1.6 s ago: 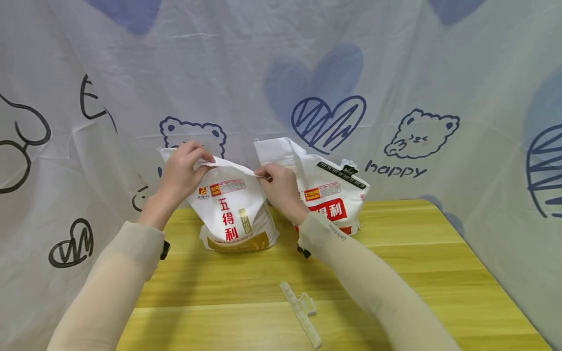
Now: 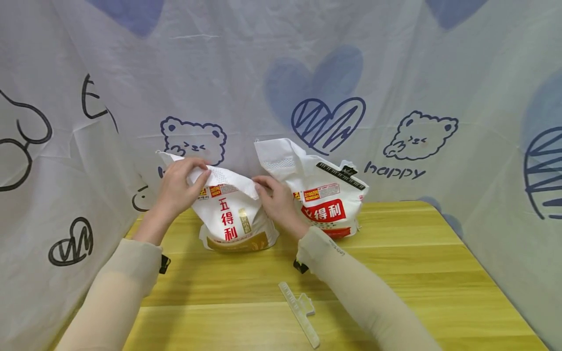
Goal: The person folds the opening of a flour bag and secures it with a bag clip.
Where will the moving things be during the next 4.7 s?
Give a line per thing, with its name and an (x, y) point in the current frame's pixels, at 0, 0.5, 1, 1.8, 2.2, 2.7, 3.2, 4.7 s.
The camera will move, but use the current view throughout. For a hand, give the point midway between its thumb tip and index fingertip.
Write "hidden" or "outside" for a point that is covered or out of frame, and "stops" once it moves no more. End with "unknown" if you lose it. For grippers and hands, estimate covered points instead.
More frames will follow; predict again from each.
right hand: (254, 182) (255, 183) (256, 183) (261, 186) (266, 191) (274, 210) (281, 243) (301, 293)

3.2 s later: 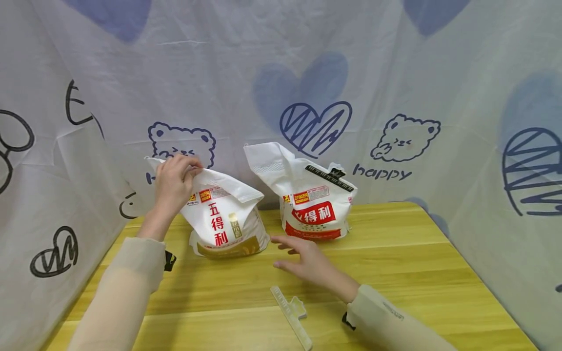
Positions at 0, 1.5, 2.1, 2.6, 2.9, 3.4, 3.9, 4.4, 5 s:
white bag clip: (292, 317) (292, 314) (291, 300) (290, 284) (290, 273) (291, 253) (287, 233) (281, 219) (274, 206)
right hand: (272, 246) (292, 296) (292, 284) (293, 270) (294, 262) (296, 246) (292, 229) (287, 218) (281, 204)

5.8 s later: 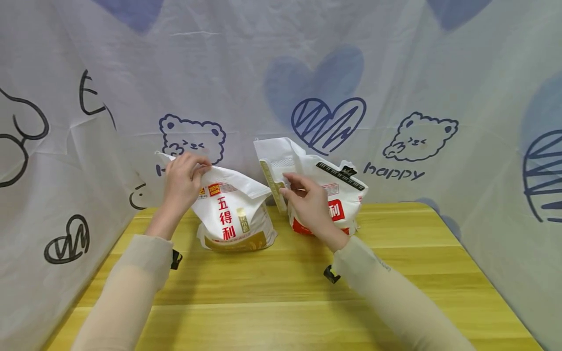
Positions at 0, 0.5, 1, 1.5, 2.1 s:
white bag clip: (274, 186) (262, 178) (255, 169) (249, 168) (243, 174)
right hand: (281, 182) (269, 174) (261, 165) (254, 164) (248, 170)

